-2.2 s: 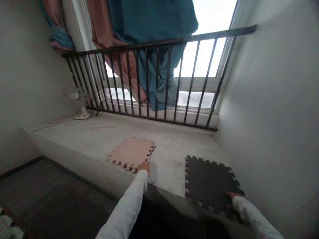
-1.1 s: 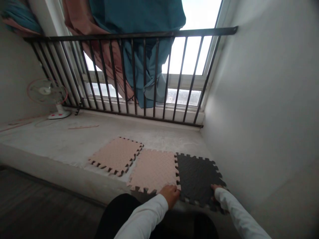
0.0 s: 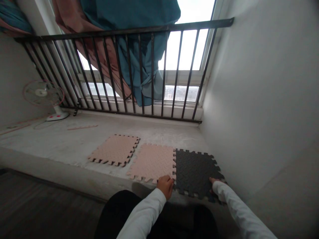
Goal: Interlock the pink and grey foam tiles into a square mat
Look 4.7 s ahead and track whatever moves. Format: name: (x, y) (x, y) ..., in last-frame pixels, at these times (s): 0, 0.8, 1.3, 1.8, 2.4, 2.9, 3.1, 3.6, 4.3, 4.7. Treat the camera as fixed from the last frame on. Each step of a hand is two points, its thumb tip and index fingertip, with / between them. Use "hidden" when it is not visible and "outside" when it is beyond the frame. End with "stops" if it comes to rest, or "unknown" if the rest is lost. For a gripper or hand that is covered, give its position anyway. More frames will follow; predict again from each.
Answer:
pink foam tile: (116, 149) (116, 149) (116, 149) (116, 149) (116, 149) (116, 149) (117, 147) (118, 147) (185, 156) (186, 154)
left hand: (171, 184)/(173, 183) (172, 189)/(174, 184) (174, 190)/(175, 185) (149, 175)/(140, 168) (150, 178)/(142, 169) (146, 175)/(141, 168) (126, 165)/(124, 164) (129, 156)/(127, 158) (156, 182)/(151, 171) (154, 172)/(151, 165)

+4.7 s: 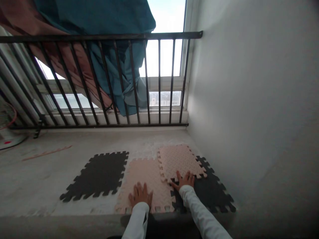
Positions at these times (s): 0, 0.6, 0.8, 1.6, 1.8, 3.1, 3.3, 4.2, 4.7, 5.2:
pink foam tile: (179, 163) (182, 147) stops
dark grey foam tile: (97, 175) (97, 175) (97, 175) (97, 175) (97, 175) (100, 173) (103, 169) (149, 148) (149, 147) (146, 150)
right hand: (170, 182)/(178, 171) (175, 159)/(181, 153) (175, 157)/(181, 152) (168, 157)/(173, 154) (164, 159)/(168, 153) (183, 156)/(185, 152) stops

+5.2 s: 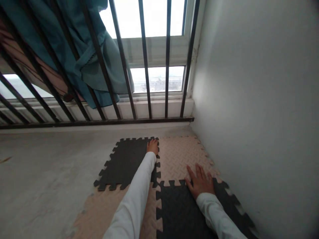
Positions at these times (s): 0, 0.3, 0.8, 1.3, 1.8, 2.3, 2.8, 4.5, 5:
pink foam tile: (115, 212) (115, 212) (115, 212) (115, 212) (115, 212) (115, 212) (115, 212) outside outside
left hand: (156, 146)/(158, 141) (158, 144)/(160, 144) (166, 152)/(163, 145) (145, 173)/(136, 162) (113, 178)/(104, 173) (113, 183)/(107, 174) (120, 195)/(112, 183) outside unknown

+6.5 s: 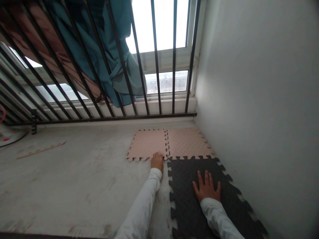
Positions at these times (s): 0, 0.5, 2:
pink foam tile: (148, 144) (147, 141) (85, 194)
left hand: (160, 159)/(161, 157) (158, 147)/(157, 145) (176, 144)/(170, 139)

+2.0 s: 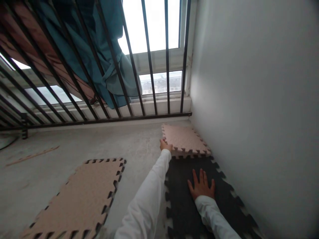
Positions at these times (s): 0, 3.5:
dark grey foam tile: (200, 193) (172, 186)
pink foam tile: (184, 139) outside
right hand: (189, 181)/(194, 171) (206, 226)/(196, 202)

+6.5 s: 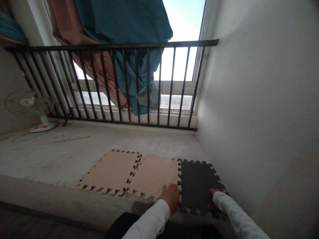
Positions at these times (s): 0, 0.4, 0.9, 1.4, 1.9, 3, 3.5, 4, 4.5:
pink foam tile: (156, 176) (156, 178) (150, 177) (149, 178) (153, 177) (149, 177) (148, 178) (151, 179) (151, 179)
left hand: (178, 201)/(181, 189) (183, 201)/(183, 189) (175, 197)/(176, 188) (174, 201)/(176, 191) (178, 194)/(179, 187) (179, 193)/(176, 181) (171, 191)/(170, 179) (144, 190)/(139, 178) (128, 179)/(130, 178)

